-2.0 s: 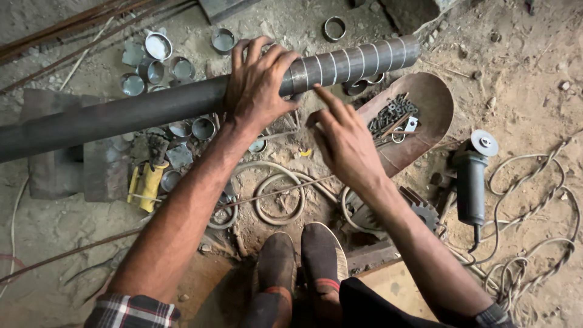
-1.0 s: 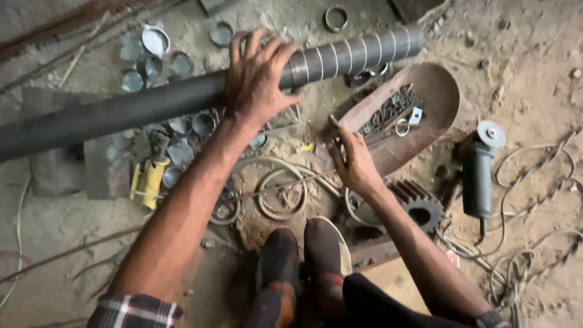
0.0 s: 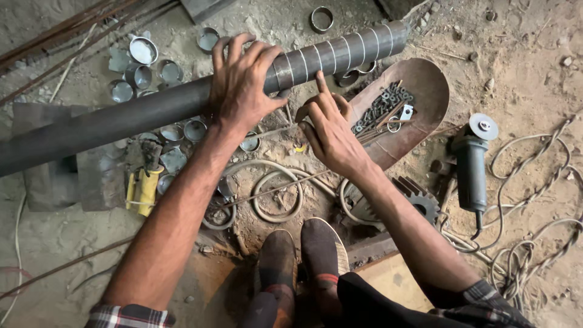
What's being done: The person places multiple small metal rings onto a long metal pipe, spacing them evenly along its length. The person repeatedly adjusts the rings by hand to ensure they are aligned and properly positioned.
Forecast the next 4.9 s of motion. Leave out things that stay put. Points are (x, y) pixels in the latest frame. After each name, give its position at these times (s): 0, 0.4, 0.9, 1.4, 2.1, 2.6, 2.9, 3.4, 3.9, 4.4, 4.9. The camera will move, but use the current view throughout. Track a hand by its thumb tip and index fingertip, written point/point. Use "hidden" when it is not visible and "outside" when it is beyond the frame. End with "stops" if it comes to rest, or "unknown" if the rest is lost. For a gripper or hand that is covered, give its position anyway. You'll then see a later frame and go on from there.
long dark metal pipe: (202, 96) (202, 95) (190, 97) (178, 99) (183, 98) (184, 97) (182, 97) (181, 97) (177, 97) (187, 98) (179, 102)
small white chalk piece: hidden hidden (327, 152) (326, 53) (305, 46) (292, 42) (294, 43) (307, 49) (321, 56) (346, 95) (333, 79)
dark metal ring band: (283, 72) (283, 72) (288, 70) (288, 70) (284, 66) (287, 64) (287, 64) (288, 63) (290, 63) (296, 66) (296, 66)
left hand: (287, 97)/(275, 48) (285, 95)/(275, 50) (296, 97)/(275, 26) (303, 89)/(283, 31) (309, 84)/(290, 41) (307, 83)/(286, 49) (308, 82)/(282, 45) (311, 81)/(287, 43) (317, 80)/(291, 14) (196, 122)/(186, 97) (250, 101)/(207, 39)
right hand: (301, 122)/(299, 114) (304, 141)/(304, 130) (333, 151)/(331, 145) (340, 65)/(335, 58) (303, 29)/(297, 31) (299, 31)/(291, 30) (300, 32)/(295, 31) (294, 37)/(291, 37) (325, 51)/(326, 55) (357, 93)/(355, 89) (347, 78)/(341, 76)

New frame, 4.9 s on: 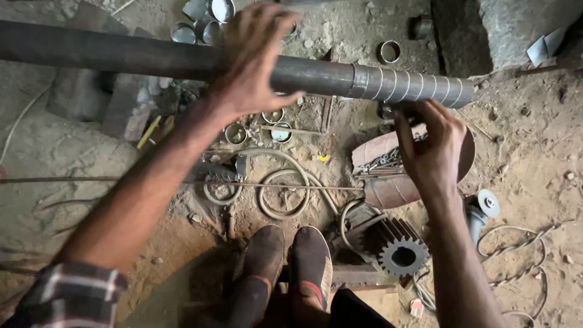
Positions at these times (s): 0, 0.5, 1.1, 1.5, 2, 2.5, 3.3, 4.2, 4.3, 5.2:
long dark metal pipe: (237, 67) (237, 66) (253, 73) (284, 79) (287, 78) (234, 66) (239, 67) stops
small white chalk piece: (388, 107) (357, 63) hidden hidden hidden (408, 99) (374, 71) hidden hidden (379, 93)
dark metal ring band: (360, 81) (351, 78) (337, 79) (327, 80) (344, 81) (361, 81) (361, 81) (353, 81) stops
left hand: (298, 95)/(292, 23) (353, 102)/(354, 53) (347, 106)/(351, 56) (329, 102)/(340, 59) (337, 98)/(339, 58) (245, 98)/(238, 53) (351, 102)/(360, 30) (353, 101)/(351, 55) (351, 103)/(352, 59) (350, 107)/(363, 42)
right hand: (402, 111)/(397, 107) (366, 63)/(365, 58) (371, 74)/(355, 59) (349, 92)/(338, 76) (347, 98)/(338, 79) (420, 102)/(419, 96) (382, 73)/(379, 68) (363, 61)/(359, 55) (365, 63)/(359, 56) (392, 97)/(387, 87)

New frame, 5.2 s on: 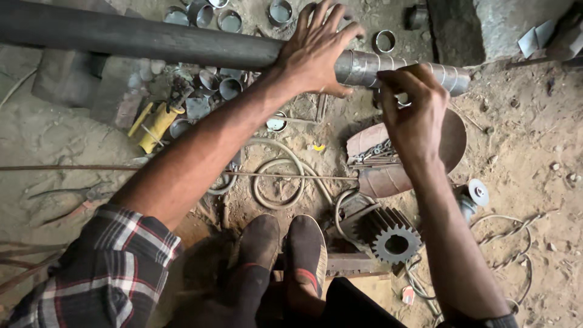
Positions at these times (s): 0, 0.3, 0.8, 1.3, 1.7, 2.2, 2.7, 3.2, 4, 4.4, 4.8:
long dark metal pipe: (235, 51) (236, 51) (234, 51) (236, 53) (234, 54) (235, 54) (245, 56) (251, 58) (252, 56) (238, 55) (236, 55)
small white chalk piece: (375, 80) (359, 75) (351, 70) (390, 100) (390, 104) (390, 111) (390, 117) (387, 120) (387, 123) (406, 123) (394, 120)
dark metal ring band: (344, 67) (344, 66) (344, 65) (342, 68) (342, 68) (342, 68) (349, 70) (350, 70) (357, 68) stops
left hand: (345, 96)/(359, 30) (340, 91)/(352, 43) (338, 92)/(351, 42) (320, 93)/(342, 13) (212, 83)/(216, 41) (215, 84)/(218, 38) (348, 96)/(357, 48) (343, 92)/(352, 50) (340, 101)/(354, 19) (199, 80)/(198, 44) (212, 64)/(206, 20)
right hand: (388, 84)/(383, 74) (365, 83)/(364, 73) (359, 79)/(358, 70) (401, 99)/(402, 95) (353, 121)/(358, 90) (350, 115)/(363, 66) (395, 123)/(404, 112) (393, 127)/(402, 113) (393, 128)/(403, 115) (408, 128)/(417, 119) (401, 126)/(408, 122)

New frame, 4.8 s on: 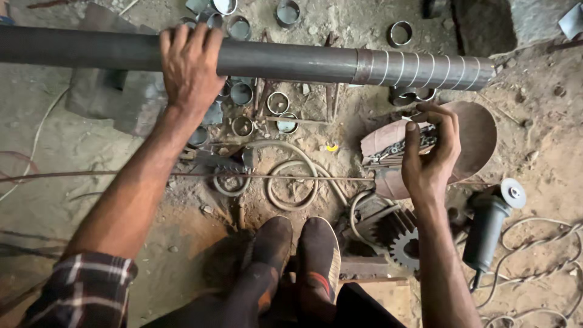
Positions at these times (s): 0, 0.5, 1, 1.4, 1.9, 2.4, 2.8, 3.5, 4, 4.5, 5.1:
small white chalk piece: (406, 118) (400, 96) (398, 59) (368, 51) hidden hidden hidden (432, 81) (409, 67) (398, 60) hidden
left hand: (225, 70)/(215, 28) (357, 83)/(360, 15) (362, 88)/(360, 46) (363, 93)/(360, 45) (365, 91)/(356, 39) (362, 89)/(364, 47) (364, 83)/(363, 44) (250, 97)/(253, 37) (223, 75)/(215, 33) (365, 94)/(369, 19) (361, 90)/(368, 42)
right hand: (415, 124)/(422, 120) (409, 100)/(413, 97) (406, 65)/(401, 60) (379, 49)/(379, 48) (370, 41)/(368, 40) (379, 51)/(371, 50) (373, 69)/(370, 69) (448, 71)/(442, 73) (425, 72)/(421, 69) (411, 65)/(407, 62) (377, 66)/(371, 60)

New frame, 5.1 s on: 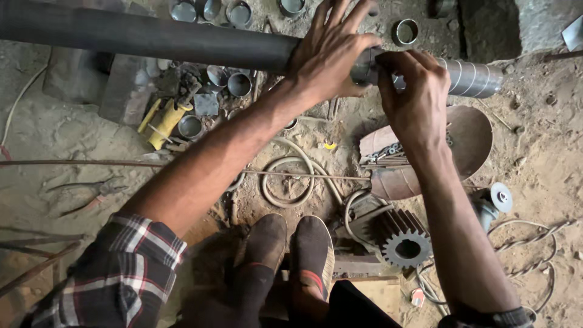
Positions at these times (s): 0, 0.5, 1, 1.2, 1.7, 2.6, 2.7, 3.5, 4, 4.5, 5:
long dark metal pipe: (250, 50) (248, 50) (249, 50) (248, 51) (248, 50) (251, 51) (253, 51) (257, 53) (262, 55) (267, 56) (272, 57)
small white chalk piece: hidden hidden (394, 86) (384, 124) (382, 142) (364, 138) (362, 134) (369, 110) (389, 108) hidden hidden
dark metal ring band: (364, 67) (364, 66) (373, 67) (369, 67) (363, 66) (352, 65) stops
left hand: (363, 89)/(374, 39) (365, 88)/(377, 41) (359, 94)/(375, 35) (350, 93)/(365, 40) (343, 93)/(355, 41) (331, 94)/(346, 36) (330, 94)/(346, 37) (328, 98)/(360, 18) (325, 96)/(358, 18) (323, 94)/(355, 20) (320, 92)/(352, 18)
right hand: (385, 67)/(380, 60) (378, 73)/(377, 68) (402, 96)/(404, 87) (393, 129)/(395, 120) (383, 148)/(385, 139) (371, 145)/(372, 134) (368, 141)/(370, 128) (376, 119)/(381, 107) (394, 113)/(419, 80) (411, 116)/(442, 83) (423, 114)/(456, 85)

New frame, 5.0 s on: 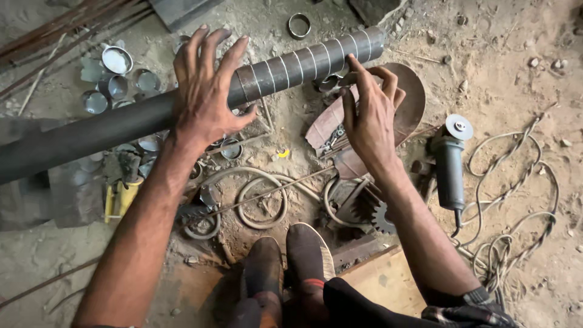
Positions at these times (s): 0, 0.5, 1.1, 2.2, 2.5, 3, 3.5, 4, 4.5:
long dark metal pipe: (191, 104) (194, 104) (170, 108) (190, 103) (192, 103) (190, 103) (189, 104) (181, 106) (178, 107)
left hand: (253, 112)/(240, 40) (250, 117)/(239, 41) (267, 104)/(251, 53) (259, 106)/(244, 45) (259, 106)/(244, 44) (261, 105)/(246, 43) (263, 106)/(247, 41) (265, 102)/(248, 39) (267, 106)/(250, 38)
right hand: (346, 90)/(356, 53) (358, 85)/(371, 51) (363, 82)/(364, 78) (354, 91)/(357, 82) (343, 97)/(346, 87) (335, 105)/(336, 93) (322, 115)/(323, 105) (307, 120)/(306, 107) (302, 125)/(298, 109)

